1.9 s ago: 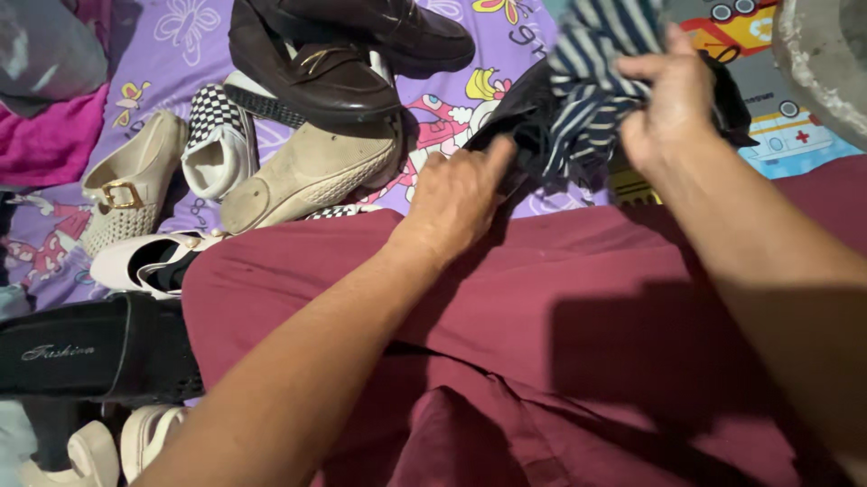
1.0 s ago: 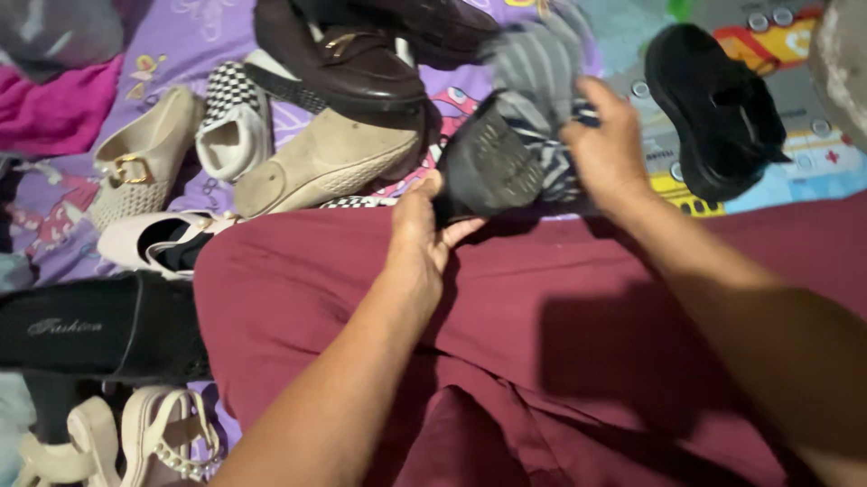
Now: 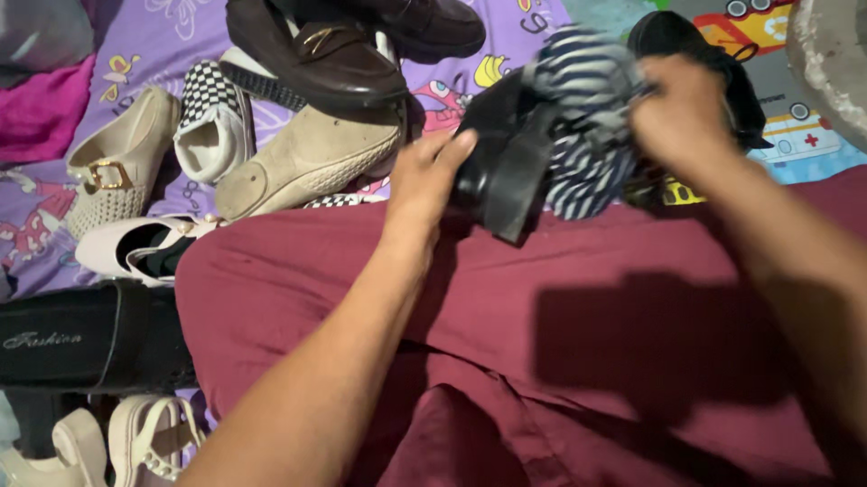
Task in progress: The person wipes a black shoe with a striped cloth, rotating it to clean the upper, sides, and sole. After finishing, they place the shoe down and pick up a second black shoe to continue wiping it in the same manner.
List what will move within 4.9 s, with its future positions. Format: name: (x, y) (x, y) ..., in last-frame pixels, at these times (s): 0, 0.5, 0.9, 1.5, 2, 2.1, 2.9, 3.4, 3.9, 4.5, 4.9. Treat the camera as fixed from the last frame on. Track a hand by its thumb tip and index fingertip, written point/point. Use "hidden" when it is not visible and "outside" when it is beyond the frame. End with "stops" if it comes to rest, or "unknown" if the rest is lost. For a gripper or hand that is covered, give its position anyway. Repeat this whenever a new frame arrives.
navy and white striped cloth: (588, 119) (516, 109) (501, 100) (560, 88) (640, 122) (653, 117) (641, 123) (651, 118) (637, 109) (660, 84) (662, 128)
black lace-up shoe: (512, 152) (523, 139) (510, 152) (517, 155) (573, 159) (577, 164) (548, 172) (554, 173) (544, 171) (552, 158) (539, 165)
left hand: (473, 133)/(470, 144) (478, 131)/(473, 124) (467, 137)/(465, 143) (497, 142)/(486, 137) (531, 193)/(516, 173) (513, 174)/(505, 154) (502, 217)/(519, 182) (503, 224)/(522, 191) (493, 225)/(480, 182) (478, 213)/(474, 171) (474, 207)/(469, 167)
right hand: (633, 91)/(619, 68) (538, 154)/(523, 116) (525, 147)/(511, 101) (581, 111)/(574, 66) (640, 107)/(637, 75) (661, 97)/(662, 69) (644, 111)/(635, 75) (658, 122)/(639, 86) (646, 118)/(621, 88) (677, 104)/(656, 65) (675, 109)/(663, 79)

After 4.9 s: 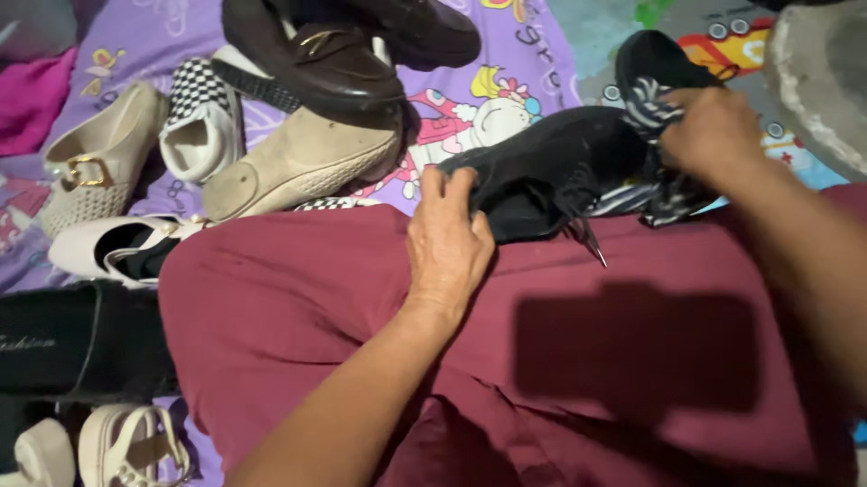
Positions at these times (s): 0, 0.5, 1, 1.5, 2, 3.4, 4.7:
navy and white striped cloth: (658, 135) (679, 157) (481, 63) (322, 97) (435, 149) (466, 144) (687, 103)
black lace-up shoe: (545, 169) (542, 164) (527, 156) (539, 155) (559, 139) (569, 144) (556, 134)
left hand: (477, 209)/(473, 169) (465, 178)/(454, 160) (429, 65)/(416, 48) (323, 99)/(265, 47) (455, 179)/(452, 135) (442, 124)/(428, 86) (485, 127)/(502, 115)
right hand: (672, 118)/(660, 88) (701, 126)/(687, 105) (502, 38)/(526, 5) (453, 214)/(482, 188) (495, 131)/(514, 137) (495, 149)/(516, 154) (675, 103)/(747, 40)

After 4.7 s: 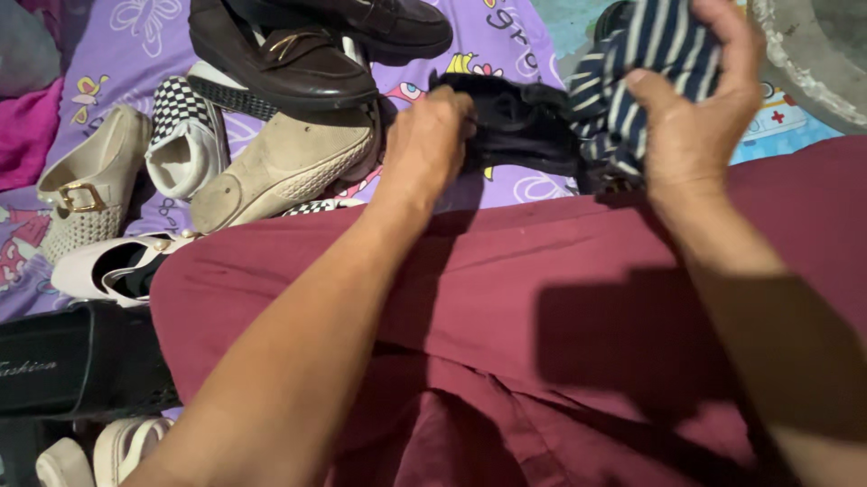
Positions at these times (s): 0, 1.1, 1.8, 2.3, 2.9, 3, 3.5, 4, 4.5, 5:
navy and white striped cloth: (643, 81) (510, 106) (594, 120) (615, 112) (558, 86) (514, 108) (597, 128) (604, 121) (604, 118) (592, 120)
black lace-up shoe: (522, 124) (539, 90) (512, 132) (505, 138) (497, 139) (479, 147) (510, 140) (506, 156) stops
left hand: (452, 125)/(468, 111) (453, 90)/(454, 80) (445, 169)/(460, 164) (441, 178)/(451, 174) (439, 182)/(445, 176) (435, 189)/(445, 178) (443, 134)/(436, 83) (434, 205)/(458, 151) (434, 214)/(459, 158) (437, 215)/(462, 158)
right hand: (632, 82)/(694, 12) (533, 146)/(512, 117) (590, 113)/(593, 78) (614, 83)/(619, 39) (568, 87)/(566, 36) (547, 121)/(529, 80) (609, 118)/(603, 85) (615, 108)/(605, 77) (622, 112)/(603, 75) (613, 108)/(591, 75)

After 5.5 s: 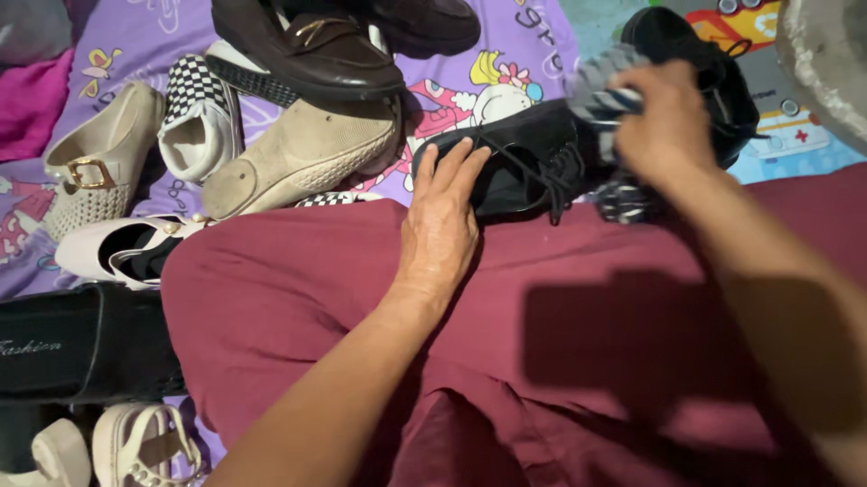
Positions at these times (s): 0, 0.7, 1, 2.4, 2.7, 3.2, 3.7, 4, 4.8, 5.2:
navy and white striped cloth: (610, 122) (591, 129) (531, 105) (595, 141) (640, 133) (699, 92) (474, 139) (555, 65) (496, 134) (551, 104)
black lace-up shoe: (522, 160) (526, 151) (509, 153) (535, 166) (579, 157) (579, 124) (540, 84) (497, 131) (543, 110) (506, 145)
left hand: (455, 198)/(482, 150) (450, 173)/(453, 118) (451, 174)/(429, 138) (493, 208)/(494, 126) (543, 234)/(568, 162) (540, 146)/(527, 125) (437, 138)/(435, 114) (448, 138)/(438, 135) (435, 138)/(426, 119) (460, 176)/(449, 159)
right hand: (634, 119)/(618, 84) (607, 121)/(584, 91) (555, 102)/(516, 71) (643, 133)/(608, 136) (641, 127)/(658, 76) (733, 70)/(782, 22) (514, 181)/(495, 143) (579, 84)/(560, 42) (532, 166)/(511, 138) (576, 132)/(565, 95)

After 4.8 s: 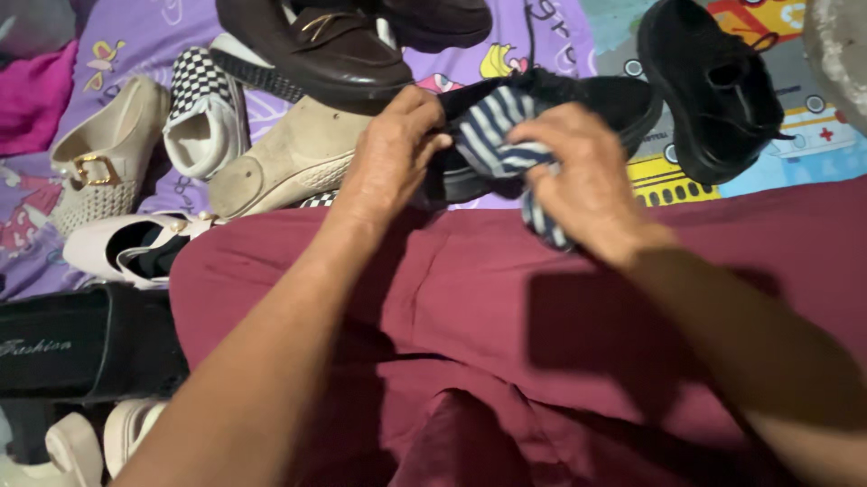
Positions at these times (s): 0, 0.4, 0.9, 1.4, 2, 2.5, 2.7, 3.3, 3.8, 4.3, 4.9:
navy and white striped cloth: (507, 138) (563, 109) (558, 110) (499, 127) (588, 118) (633, 119) (601, 108) (498, 116) (477, 115) (425, 129) (428, 134)
black lace-up shoe: (555, 115) (517, 149) (517, 156) (531, 177) (526, 174) (532, 166) (528, 170) (526, 173) (530, 158) (538, 144) (547, 136)
left hand: (445, 141)/(436, 122) (469, 180)/(459, 162) (463, 158)/(440, 120) (486, 217)/(471, 151) (491, 234)/(483, 166) (494, 233)/(482, 165) (487, 233)/(481, 166) (479, 174)/(457, 132) (482, 139)/(464, 85) (415, 166)/(387, 137) (432, 135)/(399, 119)
right hand: (542, 171)/(522, 142) (588, 137)/(578, 100) (599, 133)/(575, 105) (559, 148)/(522, 132) (619, 124)/(585, 98) (660, 108)/(640, 79) (630, 111)/(601, 81) (560, 135)/(512, 133) (486, 144)/(475, 30) (504, 187)/(505, 175) (496, 167)/(497, 150)

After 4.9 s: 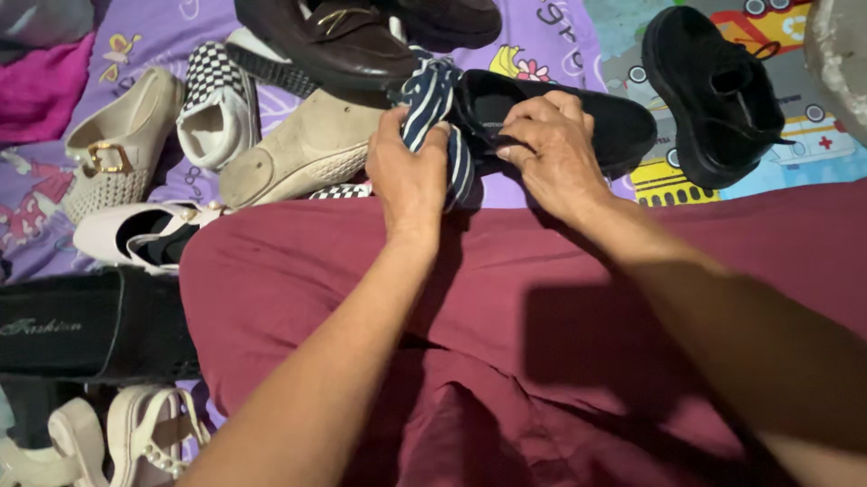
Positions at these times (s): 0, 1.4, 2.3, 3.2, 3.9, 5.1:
navy and white striped cloth: (436, 122) (602, 157) (600, 120) (627, 132) (569, 144) (557, 113)
black lace-up shoe: (555, 124) (535, 120) (522, 138) (531, 144) (515, 148) (502, 121)
left hand: (441, 122)/(408, 106) (484, 150)/(501, 132) (476, 174)/(479, 168) (480, 196)/(486, 181) (480, 190)/(488, 183) (479, 101)/(466, 95)
right hand: (503, 156)/(505, 139) (631, 141)/(704, 94) (612, 118)/(629, 66) (655, 127)/(672, 72) (600, 152)/(582, 102) (572, 130)/(548, 72)

